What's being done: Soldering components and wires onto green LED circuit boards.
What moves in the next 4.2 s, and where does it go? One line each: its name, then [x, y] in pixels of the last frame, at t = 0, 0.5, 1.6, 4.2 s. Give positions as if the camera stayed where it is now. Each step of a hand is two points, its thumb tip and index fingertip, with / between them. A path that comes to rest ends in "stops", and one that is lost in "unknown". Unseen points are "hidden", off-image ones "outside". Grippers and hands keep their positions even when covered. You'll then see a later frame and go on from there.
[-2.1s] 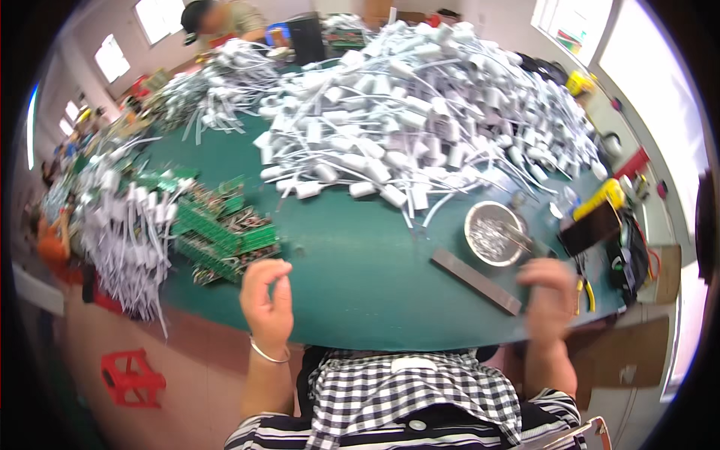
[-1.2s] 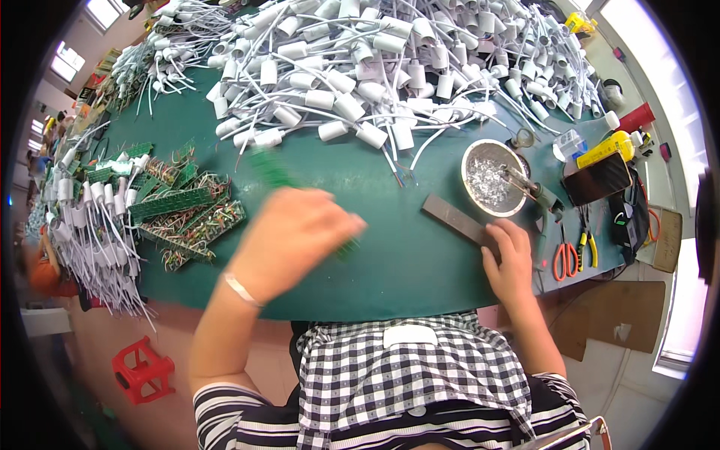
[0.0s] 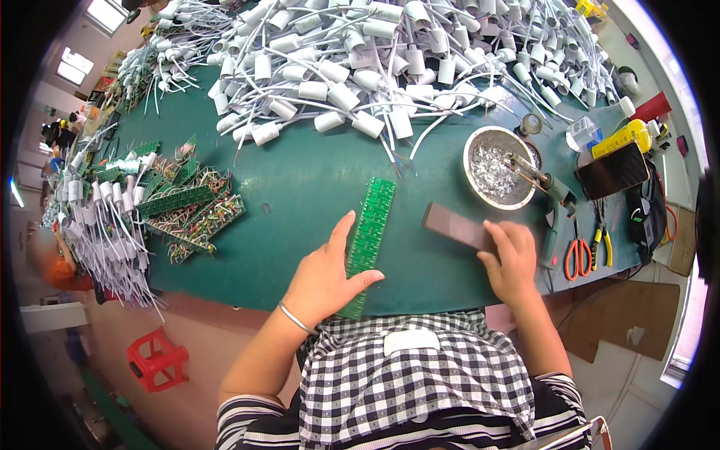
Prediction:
green circuit board strip: [366, 247] [373, 242] [407, 234] [407, 234]
flat brown metal bar: [467, 231] [459, 257] [469, 232] [469, 232]
left hand: [372, 272]/[347, 210] [366, 297]/[352, 242] [340, 208]/[341, 174] [421, 159]/[429, 132]
right hand: [481, 256]/[488, 222] [476, 275]/[475, 239] [570, 238]/[584, 213] unknown

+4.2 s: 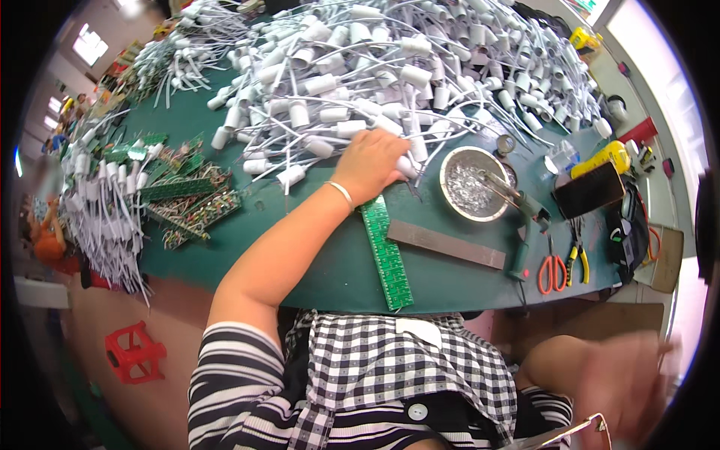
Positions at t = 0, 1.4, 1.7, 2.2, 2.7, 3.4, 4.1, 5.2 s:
green soldering gun: [532, 208] [488, 252] [463, 252] [420, 230] [425, 246] [403, 247] [441, 252] hidden
white lamp socket with cable: [402, 164] [376, 273] hidden hidden hidden hidden hidden [330, 246]
left hand: [401, 177]/[410, 152] [396, 271]/[400, 266] [405, 280]/[412, 270] [396, 295]/[403, 286] [399, 299]/[405, 289] [383, 301]/[389, 292] [401, 299]/[409, 289] [346, 246]/[346, 242]

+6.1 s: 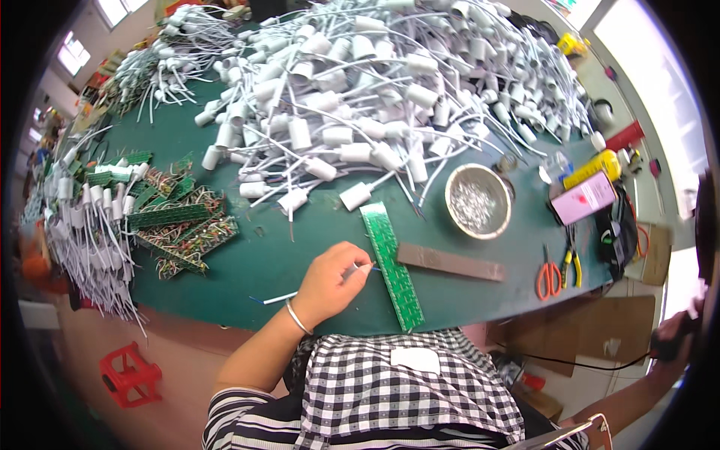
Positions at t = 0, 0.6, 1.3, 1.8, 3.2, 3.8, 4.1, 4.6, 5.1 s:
green soldering gun: hidden [520, 260] [476, 280] [472, 277] [483, 279] [471, 283] [473, 284] [474, 285] [469, 281]
white lamp socket with cable: [350, 271] [333, 211] [351, 219] [351, 217] hidden hidden hidden hidden hidden
left hand: [368, 270]/[366, 266] [346, 216]/[344, 210] [358, 225]/[356, 219] stops
right hand: [677, 334]/[676, 301] [490, 286]/[478, 268] [453, 297]/[447, 274] [447, 297]/[442, 280] [458, 297]/[451, 276] [448, 304]/[443, 282] [453, 303]/[449, 280] [450, 303]/[447, 283] [449, 297]/[444, 275]

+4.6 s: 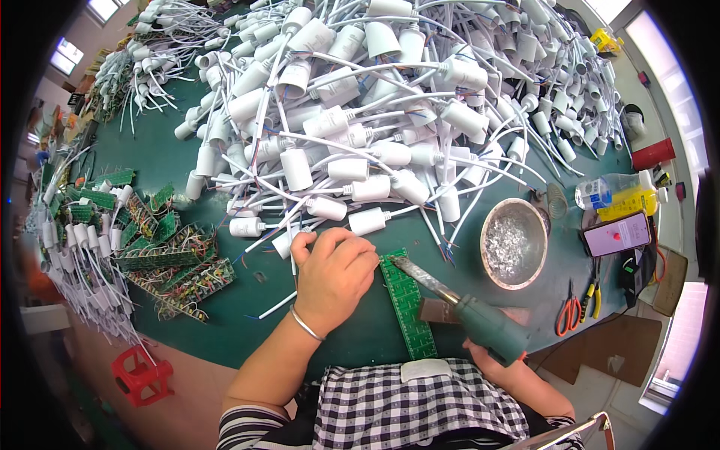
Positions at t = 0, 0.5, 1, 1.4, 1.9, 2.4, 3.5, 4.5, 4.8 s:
green soldering gun: [492, 327] [488, 325] [571, 339] [569, 329] [553, 336] [517, 334] [488, 333] [506, 329] [506, 329]
left hand: [366, 265]/[370, 260] [367, 266]/[373, 261] [367, 260]/[371, 255] [376, 255]/[384, 246] [428, 243]/[454, 223] [372, 295]/[374, 286] [371, 278]/[371, 276] stops
right hand: [465, 345]/[465, 324] [465, 340]/[462, 318] [540, 333]/[549, 308] [543, 333]/[553, 310] [528, 343]/[538, 316] [492, 347]/[490, 322] [469, 345]/[464, 327] [474, 343]/[473, 322] [477, 344]/[477, 319]

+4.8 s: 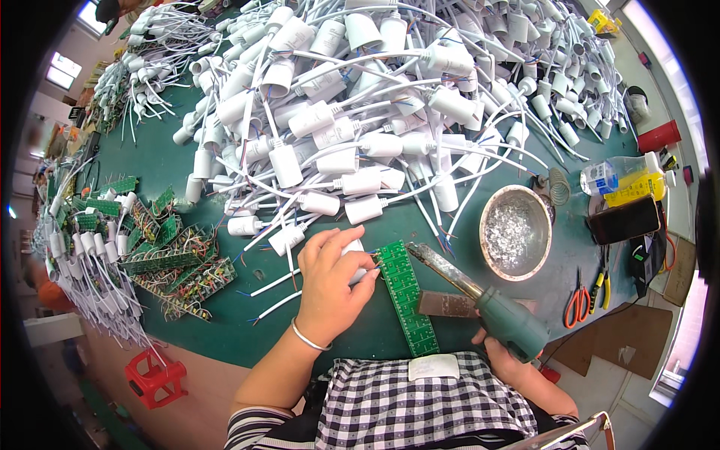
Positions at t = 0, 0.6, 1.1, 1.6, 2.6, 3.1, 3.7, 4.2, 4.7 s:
green soldering gun: [512, 323] [497, 330] [492, 328] [533, 324] [545, 332] [518, 331] [499, 334] [493, 335] [489, 334]
white lamp socket with cable: hidden hidden hidden hidden [373, 212] [370, 297] [357, 275] [365, 291] [367, 289]
left hand: [369, 275]/[367, 267] [369, 275]/[366, 276] [368, 276]/[367, 274] [367, 274]/[366, 274] [373, 229]/[381, 205] [382, 303]/[374, 285] [374, 287]/[376, 280] stops
right hand: [482, 338]/[481, 313] [476, 342]/[471, 325] [470, 345]/[466, 326] [501, 336]/[497, 308] [516, 346]/[530, 315] [493, 350]/[500, 317] [472, 354]/[473, 333] [466, 355]/[467, 335] [466, 354]/[465, 334]

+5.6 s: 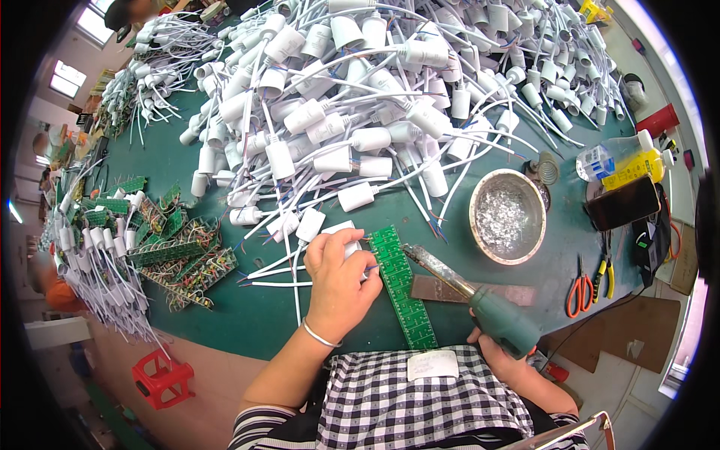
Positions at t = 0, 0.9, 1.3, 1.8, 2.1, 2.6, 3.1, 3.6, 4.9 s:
green soldering gun: [504, 321] [445, 269] [506, 293] [492, 331] [487, 329] [513, 325] [488, 323] [565, 318] [497, 329]
right hand: [482, 335]/[477, 309] [411, 310]/[407, 255] [466, 328]/[463, 283] [472, 339]/[468, 327] [470, 340]/[464, 328] [479, 341]/[481, 325] [461, 347]/[465, 328] [536, 327]/[539, 302] [469, 349]/[466, 336]

